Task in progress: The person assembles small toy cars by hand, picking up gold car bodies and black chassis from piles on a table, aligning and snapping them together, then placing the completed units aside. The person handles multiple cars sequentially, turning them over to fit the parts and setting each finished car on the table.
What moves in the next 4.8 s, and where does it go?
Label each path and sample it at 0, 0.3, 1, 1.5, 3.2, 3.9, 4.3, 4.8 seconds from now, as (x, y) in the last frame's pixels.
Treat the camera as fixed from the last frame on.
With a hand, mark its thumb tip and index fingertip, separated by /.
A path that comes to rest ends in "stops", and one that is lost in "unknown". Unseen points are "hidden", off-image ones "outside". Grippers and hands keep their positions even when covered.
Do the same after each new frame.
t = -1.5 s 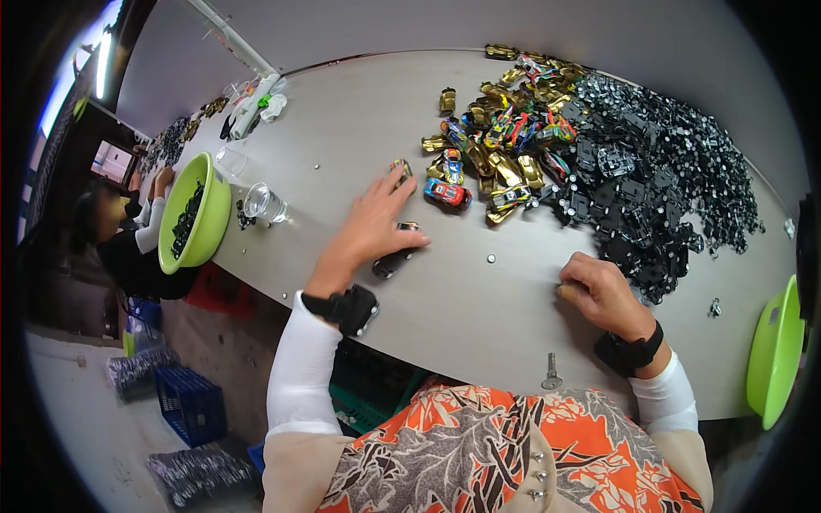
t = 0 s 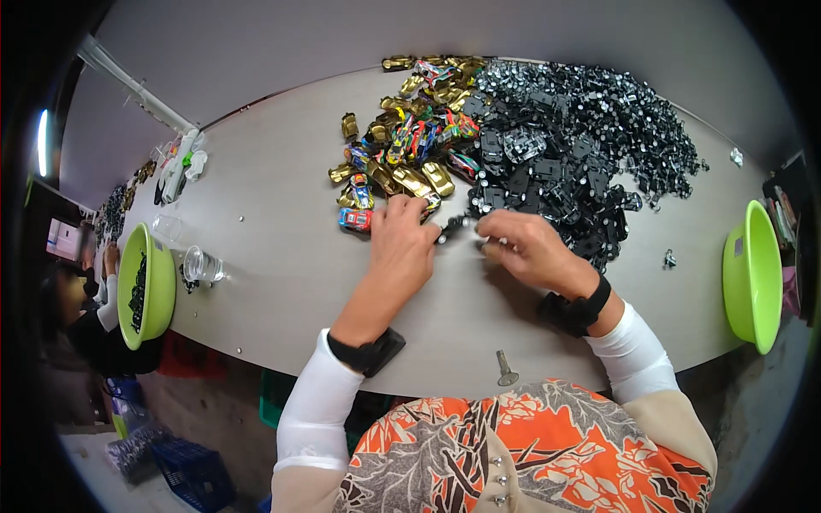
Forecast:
gold car body with yellow and white markings: (428, 204) (428, 204) (453, 232) (477, 260) (522, 261) (521, 256) (506, 257) (516, 256)
black car chassis: (453, 228) (445, 254) (445, 254) (445, 254) (448, 255) (488, 263) (492, 274) (505, 264)
gold car body with dark and yellow markings: hidden hidden (425, 234) (408, 248) (492, 295) stops
shiny gold car body: hidden hidden hidden hidden (428, 225) (425, 242) stops
left hand: (429, 247)/(434, 233) (405, 247)/(411, 224) (434, 252)/(430, 236) (422, 259)/(422, 231) (434, 265)/(447, 242) (482, 248)/(485, 232) (488, 264)/(498, 242) (504, 283)/(506, 240)
right hand: (494, 249)/(485, 234) (488, 248)/(483, 241) (465, 196)/(456, 195) (494, 257)/(497, 252) (532, 249)/(502, 245) (521, 263)/(516, 238) (514, 279)/(505, 266) (514, 262)/(518, 245)

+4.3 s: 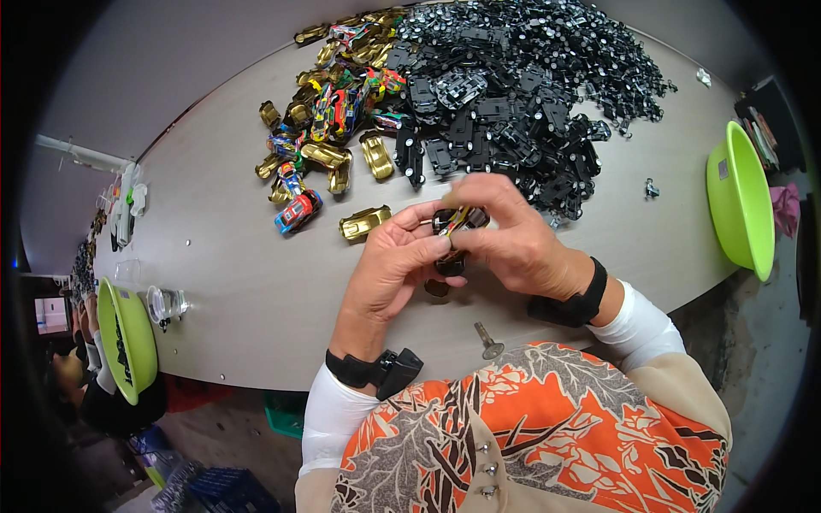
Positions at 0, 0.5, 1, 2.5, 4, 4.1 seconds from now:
gold car body with yellow and white markings: (460, 221) (473, 216) (481, 218) (461, 235) (483, 227) (484, 228)
black car chassis: (448, 244) (461, 229) (447, 232) (456, 236) (439, 230) (439, 231)
left hand: (441, 232)/(450, 202) (466, 248)/(460, 199) (445, 235)/(449, 199) (456, 246)/(458, 206) (429, 236)/(433, 192) (429, 236)/(433, 192)
right hand: (475, 244)/(461, 232) (472, 222)/(473, 202) (484, 222)/(475, 189) (477, 244)/(464, 219) (489, 240)/(485, 185) (489, 241)/(485, 185)

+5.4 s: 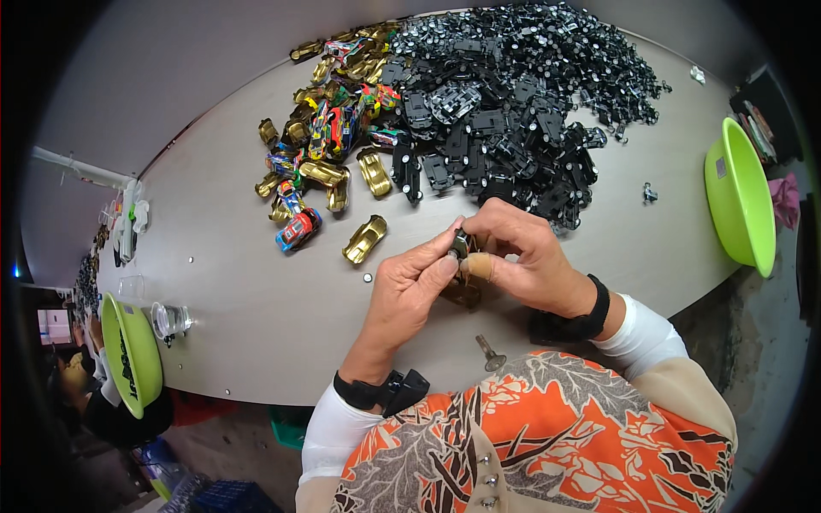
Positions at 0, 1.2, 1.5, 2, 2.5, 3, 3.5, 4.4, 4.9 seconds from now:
gold car body with yellow and white markings: (466, 250) (442, 258) (437, 252) (451, 270) (443, 277) (437, 303) (304, 423) hidden hidden
black car chassis: (458, 246) (435, 248) (433, 247) (449, 266) (439, 273) (436, 302) (305, 421) hidden hidden
gold car body with dark and yellow markings: (462, 291) (462, 291) (462, 291) hidden hidden hidden (446, 287) (448, 266) (443, 261)
red and blue car body: (298, 230) (298, 230) (298, 230) (298, 230) (298, 230) (298, 230) (298, 230) (321, 262) (388, 269)
left hand: (454, 261)/(459, 226) (439, 250)/(423, 225) (436, 244)/(428, 219) (467, 275)/(463, 263) (451, 277)/(447, 268) (454, 308)/(447, 297) (304, 424)/(295, 413) (307, 246)/(308, 216) (392, 268)/(382, 246)
right hand: (471, 261)/(463, 234) (472, 253)/(465, 250) (467, 271)/(462, 264) (478, 265)/(476, 258) (462, 264)/(457, 268) (461, 293)/(463, 297) (465, 290)/(457, 262) (461, 266)/(442, 244) (466, 270)/(454, 260)

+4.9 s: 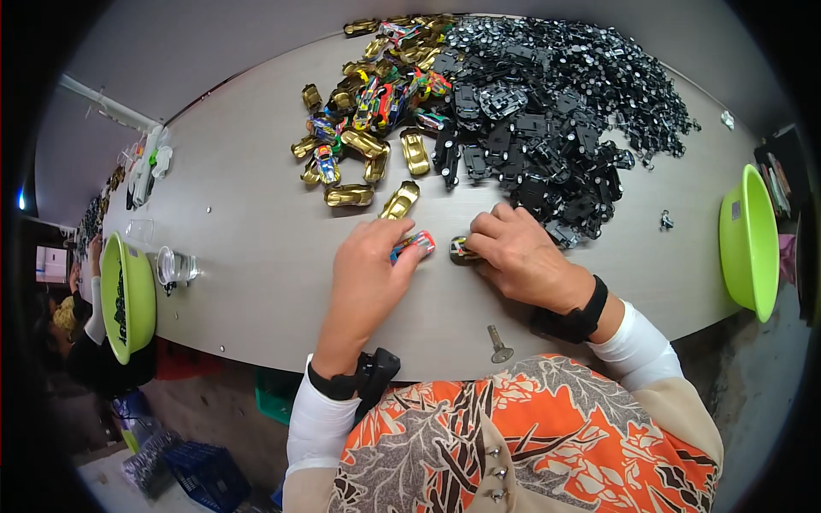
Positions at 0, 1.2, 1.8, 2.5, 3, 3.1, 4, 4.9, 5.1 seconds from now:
gold car body with dark and yellow markings: (466, 250) (487, 242) (465, 247) (499, 227) (479, 258) (482, 249) (499, 232) (495, 237) (487, 238)
black car chassis: (448, 156) (447, 226) (458, 229) (458, 232) (444, 222) (451, 221) (468, 237) stops
left hand: (417, 247)/(410, 224) (443, 233)/(443, 195) (453, 233)/(469, 206) (448, 234)/(462, 198) (447, 230)/(431, 201) (458, 234)/(439, 203) (468, 251)/(464, 203) (463, 253)/(462, 207) (466, 258)/(467, 212)
right hand: (487, 261)/(477, 249) (502, 243)/(482, 221) (491, 256)/(480, 240) (502, 239)/(498, 197) (483, 269)/(469, 229) (486, 261)/(475, 221) (498, 243)/(495, 196) (498, 255)/(495, 208) (496, 256)/(492, 215)

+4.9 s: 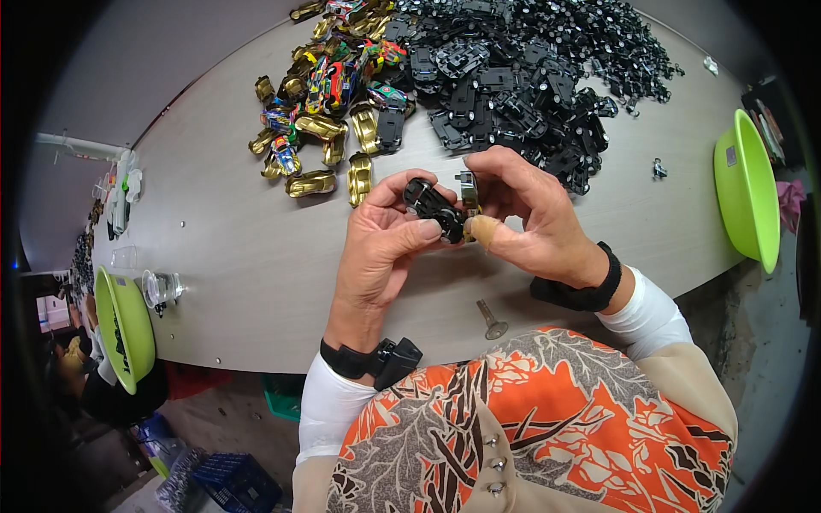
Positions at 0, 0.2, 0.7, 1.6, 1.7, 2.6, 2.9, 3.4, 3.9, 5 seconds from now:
gold car body with dark and yellow markings: (470, 205) (461, 207) (458, 212) (452, 226) (453, 229) (432, 214) (442, 222) (442, 271) (281, 297) (256, 310)
black car chassis: (434, 210) (439, 212) (450, 212) (446, 227) (447, 230) (429, 209) (439, 227) (440, 271) (281, 295) (256, 310)
red and blue car body: hidden hidden hidden hidden hidden hidden hidden (390, 226) (390, 226) (417, 217)
left hand: (436, 227)/(430, 177) (441, 232)/(437, 182) (454, 236)/(451, 184) (453, 238)/(450, 205) (457, 238)/(456, 209) (426, 209)/(414, 185) (450, 225)/(454, 200) (453, 283)/(444, 269) (290, 302)/(281, 281) (398, 214)/(412, 190)
right hand: (476, 225)/(466, 174) (475, 226)/(464, 181) (468, 236)/(454, 198) (478, 211)/(467, 209) (477, 214)/(469, 214) (466, 219)/(469, 213) (478, 207)/(477, 207) (459, 261)/(458, 251) (466, 180)/(462, 165) (442, 205)/(427, 183)

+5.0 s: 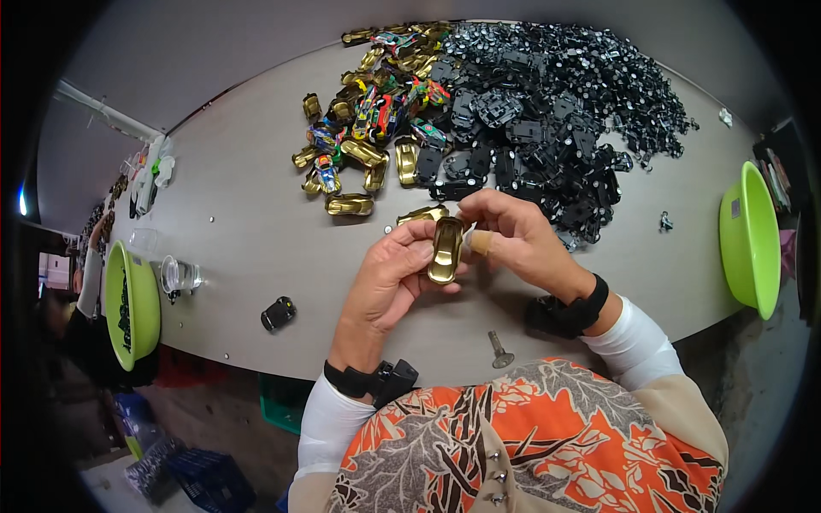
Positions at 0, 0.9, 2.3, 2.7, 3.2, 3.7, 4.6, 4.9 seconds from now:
red and blue car body: (445, 249) (488, 255) (482, 260) (478, 269) (507, 229) (494, 236) (489, 244) (490, 247)
black car chassis: hidden (465, 186) (457, 226) (469, 240) (460, 232) (469, 241) (482, 246) (478, 250)
left hand: (429, 244)/(442, 225) (450, 203)/(450, 182) (454, 241)/(464, 213) (459, 255)/(467, 231) (448, 234)/(457, 204) (464, 250)/(468, 214) (479, 265)/(489, 224) (482, 269)/(480, 237)
right hand: (468, 241)/(457, 220) (510, 263)/(507, 257) (488, 285)/(471, 246) (486, 296)/(469, 261) (505, 249)/(504, 198) (498, 260)/(495, 214) (495, 252)/(491, 230) (494, 259)/(491, 240)

